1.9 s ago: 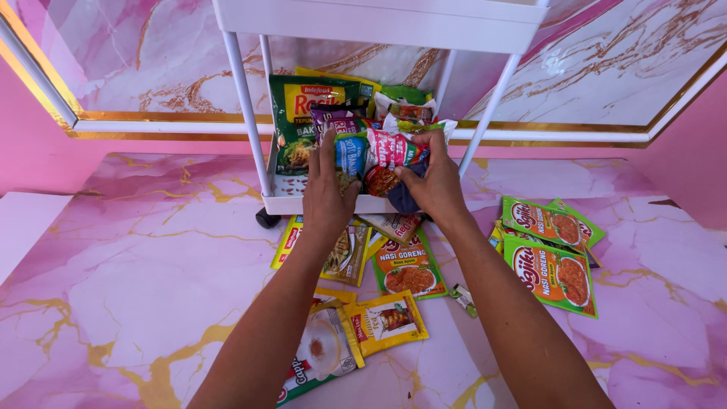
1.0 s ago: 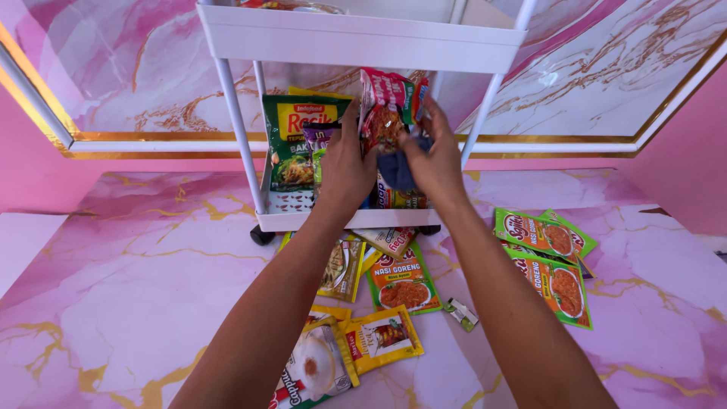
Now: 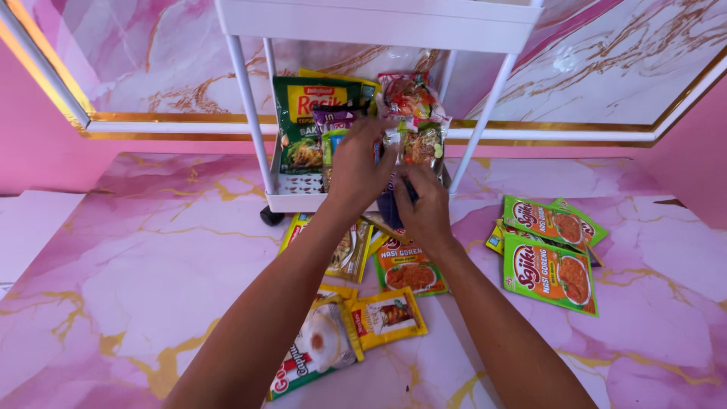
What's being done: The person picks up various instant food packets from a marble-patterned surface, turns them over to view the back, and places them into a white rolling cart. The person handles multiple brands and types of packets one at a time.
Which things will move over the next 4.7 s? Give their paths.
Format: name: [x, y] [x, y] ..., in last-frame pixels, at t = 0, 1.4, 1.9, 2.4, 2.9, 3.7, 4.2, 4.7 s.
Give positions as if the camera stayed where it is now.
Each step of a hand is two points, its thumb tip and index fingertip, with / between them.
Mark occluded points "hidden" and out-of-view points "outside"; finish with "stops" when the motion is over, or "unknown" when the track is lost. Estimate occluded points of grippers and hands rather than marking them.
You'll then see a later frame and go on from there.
dark blue cloth: [392, 204] [365, 240] [320, 280] [346, 247] [340, 261] [331, 281] [328, 283] [318, 289]
yellow Racik seasoning packet: [329, 247] [324, 251] [319, 257] [333, 285] [313, 255] [310, 244] [320, 243] [302, 238]
blue and green soto noodle packet: [344, 157] [334, 171] stops
left hand: [391, 149]/[390, 130] [311, 245]/[330, 244] [294, 250]/[346, 251] [295, 251]/[358, 259] [282, 242]/[331, 240] [302, 248]/[332, 238] [301, 246]/[340, 242] [284, 240]/[323, 236]
right hand: [397, 182]/[394, 170] [368, 226]/[370, 217] [333, 272]/[316, 237] [330, 259]/[324, 230] [325, 277]/[312, 259] [317, 277]/[315, 257] [328, 277]/[312, 251] [318, 283]/[305, 260]

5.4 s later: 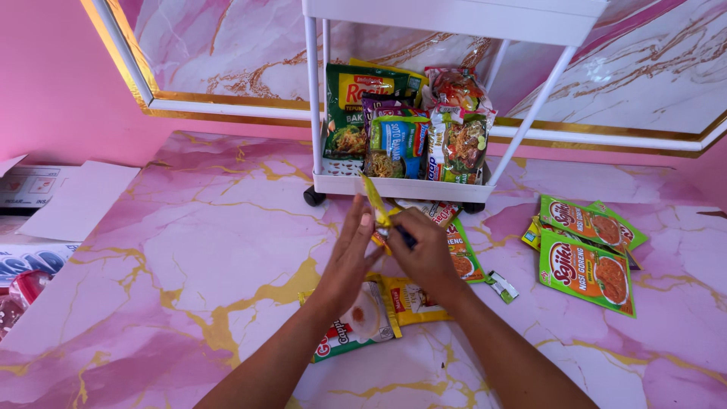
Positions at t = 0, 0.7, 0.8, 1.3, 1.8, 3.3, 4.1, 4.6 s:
dark blue cloth: [403, 236] [423, 226] [423, 224] [398, 169] [374, 155] [449, 220] [595, 228] [513, 252]
yellow Racik seasoning packet: [377, 210] [373, 207] [374, 209] [364, 143] [344, 133] [354, 128] stops
green Sajiku nasi goreng packet: [586, 272] [586, 272] [586, 272] [586, 272] [586, 272] [586, 272] [587, 267] [516, 304]
green Sajiku nasi goreng packet: [583, 224] [583, 224] [583, 224] [583, 224] [583, 224] [583, 224] [603, 220] [526, 243]
green Sajiku nasi goreng packet: [624, 228] [624, 228] [624, 228] [624, 228] [624, 228] [624, 228] [648, 232] [585, 260]
left hand: [363, 221]/[357, 200] [354, 226]/[348, 217] [354, 228]/[349, 218] [302, 177]/[301, 167] [315, 140]/[321, 132] [402, 239]/[395, 232] [506, 292]/[504, 282] [497, 291]/[487, 247]
right hand: [391, 232]/[390, 224] [399, 226]/[404, 232] [400, 225]/[401, 227] [381, 156]/[386, 159] [358, 144]/[361, 142] [442, 204]/[440, 204] [568, 229]/[594, 218] [503, 257]/[519, 254]

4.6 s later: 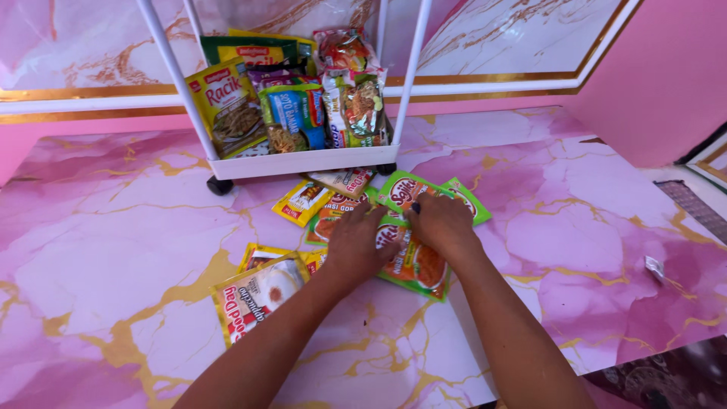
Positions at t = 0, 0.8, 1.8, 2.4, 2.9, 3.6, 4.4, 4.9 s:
dark blue cloth: [416, 208] [363, 222] [256, 229] [318, 195] [291, 201] [286, 210] [292, 188] [330, 194]
green Sajiku nasi goreng packet: [407, 257] [280, 259] [280, 230] [256, 229] [236, 198] [243, 201] [291, 231] [276, 215]
green Sajiku nasi goreng packet: [418, 197] [319, 214] [305, 200] stops
green Sajiku nasi goreng packet: [465, 203] hidden [379, 225] stops
left hand: [399, 247]/[385, 208] [278, 224]/[284, 221] [239, 205]/[284, 199] [210, 192]/[264, 181] [226, 200]/[282, 193] [229, 205]/[283, 200] [305, 264]/[314, 256] [282, 241]/[285, 227]
right hand: [406, 214]/[422, 209] [349, 199]/[354, 195] [268, 220]/[262, 200] [316, 189]/[320, 181] [291, 208]/[292, 195] [284, 215]/[270, 195] [278, 198]/[267, 179] [310, 192]/[306, 185]

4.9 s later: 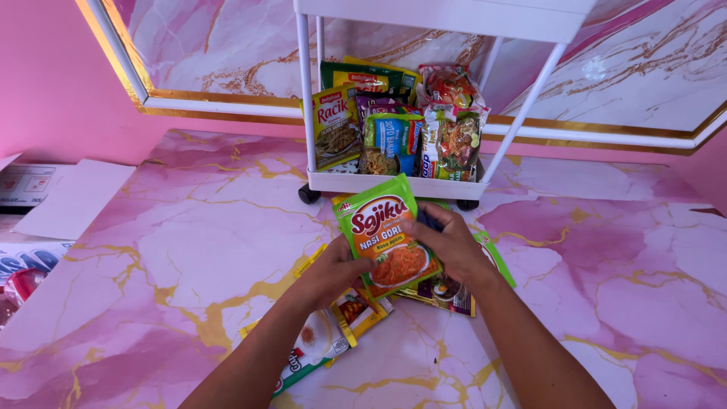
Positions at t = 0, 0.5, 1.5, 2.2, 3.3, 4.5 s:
dark blue cloth: [428, 223] [365, 255] [400, 239] [420, 238] [365, 134] [366, 185]
green Sajiku nasi goreng packet: [387, 235] [366, 218] [350, 225] [367, 207] [326, 117] [334, 126]
left hand: [376, 259]/[377, 245] [353, 222]/[389, 224] [323, 211]/[367, 209] [349, 227]/[344, 207] [303, 141]/[300, 139] [308, 138]/[305, 130]
right hand: [410, 218]/[406, 210] [365, 260]/[365, 235] [384, 238]/[384, 224] [399, 228]/[398, 225] [358, 115]/[357, 102] [367, 168]/[361, 161]

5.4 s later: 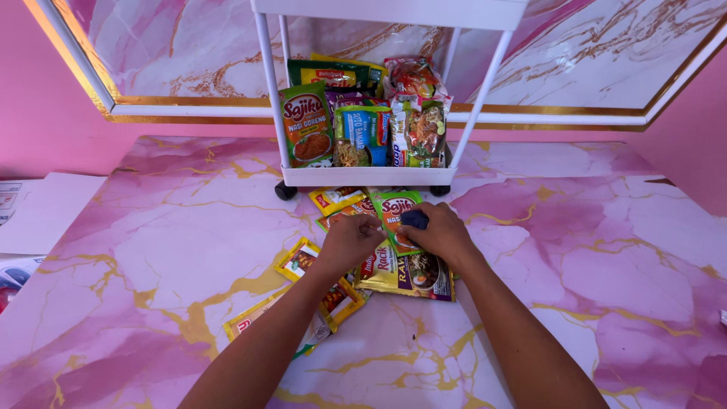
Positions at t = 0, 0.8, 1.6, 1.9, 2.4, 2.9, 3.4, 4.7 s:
dark blue cloth: [413, 220] [389, 218] [370, 220] [375, 219] [370, 220] [399, 197] [367, 234] hidden
green Sajiku nasi goreng packet: [399, 219] [384, 236] [376, 235] [372, 228] [366, 221] [381, 235] [350, 212] [356, 221]
left hand: [382, 235]/[377, 225] [371, 227]/[380, 222] [368, 236]/[380, 229] [352, 212]/[376, 216] [340, 210]/[377, 214] [369, 251]/[380, 230] [338, 218]/[344, 203] [333, 215]/[362, 215]
right hand: [402, 233]/[417, 213] [381, 213]/[388, 203] [368, 210]/[365, 196] [371, 213]/[369, 198] [364, 215]/[364, 199] [379, 198]/[379, 184] [359, 231]/[356, 215] [351, 239]/[344, 227]

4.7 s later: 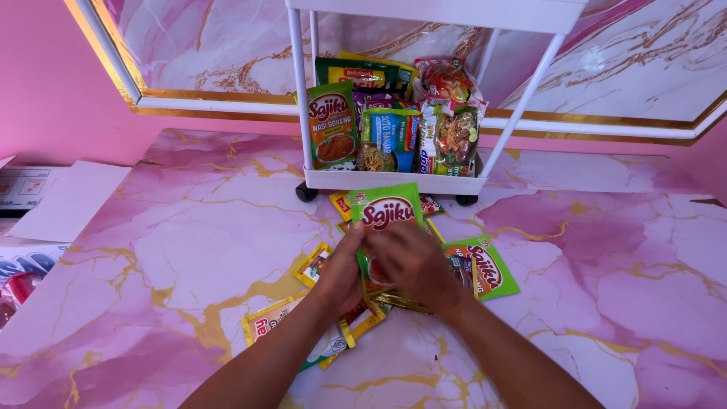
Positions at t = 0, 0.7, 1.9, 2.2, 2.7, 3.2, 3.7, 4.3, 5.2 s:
dark blue cloth: hidden [402, 234] [388, 250] [406, 232] [406, 229] [370, 251] hidden hidden hidden
green Sajiku nasi goreng packet: [389, 235] [405, 258] [389, 218] [398, 245] [400, 251] [379, 222] [369, 222] [391, 244] [402, 254]
left hand: [358, 222]/[388, 223] [372, 230]/[406, 235] [365, 231]/[380, 213] [375, 236]/[392, 221] [390, 246]/[402, 222] [357, 222]/[369, 206] [347, 220]/[357, 201] [365, 231]/[383, 218] [378, 238]/[398, 228]
right hand: [378, 250]/[371, 238] [398, 221]/[395, 208] [375, 248]/[377, 230] [397, 223]/[394, 208] [399, 223]/[395, 207] [374, 258]/[366, 246] [375, 262]/[366, 249] [405, 225]/[400, 210] [396, 230]/[391, 215]

